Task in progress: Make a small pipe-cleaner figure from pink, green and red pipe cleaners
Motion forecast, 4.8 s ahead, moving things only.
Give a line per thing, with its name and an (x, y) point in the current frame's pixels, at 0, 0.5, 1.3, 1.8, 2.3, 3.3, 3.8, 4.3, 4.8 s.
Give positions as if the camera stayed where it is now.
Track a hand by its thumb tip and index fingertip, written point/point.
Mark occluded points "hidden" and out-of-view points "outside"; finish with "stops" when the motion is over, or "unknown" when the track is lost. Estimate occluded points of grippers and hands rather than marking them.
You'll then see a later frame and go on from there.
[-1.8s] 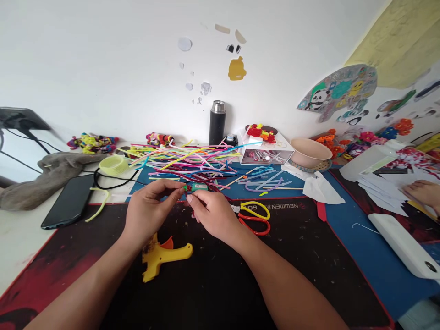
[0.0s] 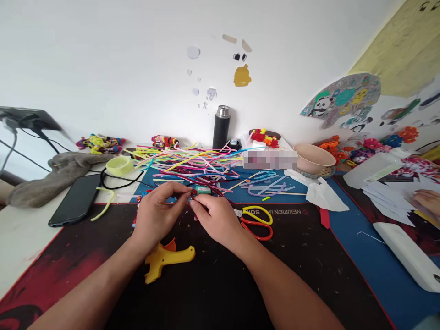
red tinsel pipe cleaner with green piece: (192, 194) (194, 198) (194, 196) (196, 191) (194, 191) (188, 191) (189, 208) stops
left hand: (189, 193)/(190, 193) (191, 197)/(197, 199) (191, 194)/(193, 191) (198, 198)/(195, 198) (193, 195)/(195, 197) (188, 189)/(183, 204) (188, 208)/(183, 219) (183, 216)/(180, 224) (184, 207)/(180, 214)
right hand: (190, 202)/(192, 215) (195, 200)/(199, 210) (196, 199)/(194, 201) (196, 192)/(197, 199) (194, 194)/(195, 201) (192, 197)/(192, 207) (182, 208)/(191, 219) (193, 207)/(195, 214) (192, 207)/(192, 217)

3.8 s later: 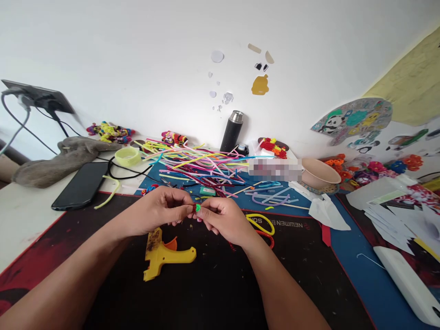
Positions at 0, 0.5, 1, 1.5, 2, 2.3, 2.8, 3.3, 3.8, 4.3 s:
red tinsel pipe cleaner with green piece: (197, 209) (195, 209) (194, 206) (193, 198) (194, 209) (193, 218) (193, 206) (198, 200) stops
left hand: (197, 209)/(190, 219) (188, 216)/(184, 223) (189, 206)/(183, 214) (194, 196)/(188, 205) (191, 209)/(185, 217) (190, 225)/(180, 229) (191, 209)/(184, 216) (199, 198)/(192, 209) (198, 203)/(192, 212) (201, 202)/(193, 213)
right hand: (191, 209)/(197, 221) (199, 208)/(199, 216) (197, 208)/(196, 218) (197, 204)/(193, 212) (193, 209)/(193, 221) (194, 212)/(199, 224) (198, 207)/(199, 219) (198, 203)/(199, 214) (197, 206)/(195, 208) (198, 200)/(199, 210)

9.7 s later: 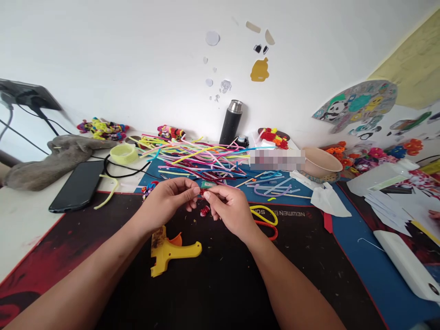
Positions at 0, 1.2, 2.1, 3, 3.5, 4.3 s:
left hand: (206, 189)/(198, 195) (203, 186)/(194, 195) (202, 187)/(194, 194) (204, 187)/(199, 194) (206, 190)/(199, 193) (195, 178)/(196, 186)
right hand: (204, 193)/(210, 208) (200, 189)/(200, 199) (199, 185)/(201, 192) (203, 184)/(206, 191) (205, 184)/(207, 190) (206, 184)/(201, 191)

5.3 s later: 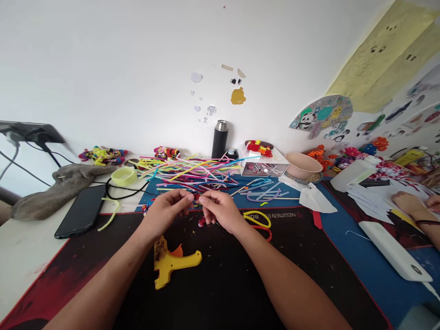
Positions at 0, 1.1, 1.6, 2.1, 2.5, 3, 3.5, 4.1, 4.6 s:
red tinsel pipe cleaner with green piece: (197, 197) (197, 199) (197, 199) (196, 199) (196, 205) (191, 206) (196, 202) stops
left hand: (199, 196)/(193, 201) (196, 197)/(199, 192) (200, 199)/(197, 200) (195, 198)/(191, 202) (196, 203)/(193, 206) (194, 197)/(192, 196) (201, 204)/(198, 197) (199, 203)/(196, 207) (200, 200)/(195, 206)

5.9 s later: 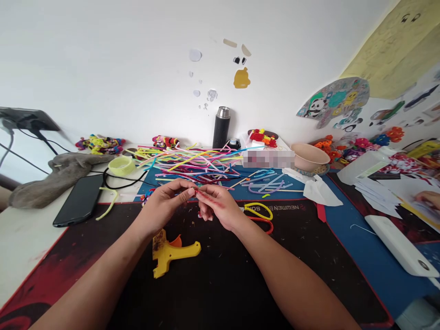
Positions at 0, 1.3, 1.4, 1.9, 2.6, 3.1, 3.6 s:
red tinsel pipe cleaner with green piece: (197, 191) (198, 203) stops

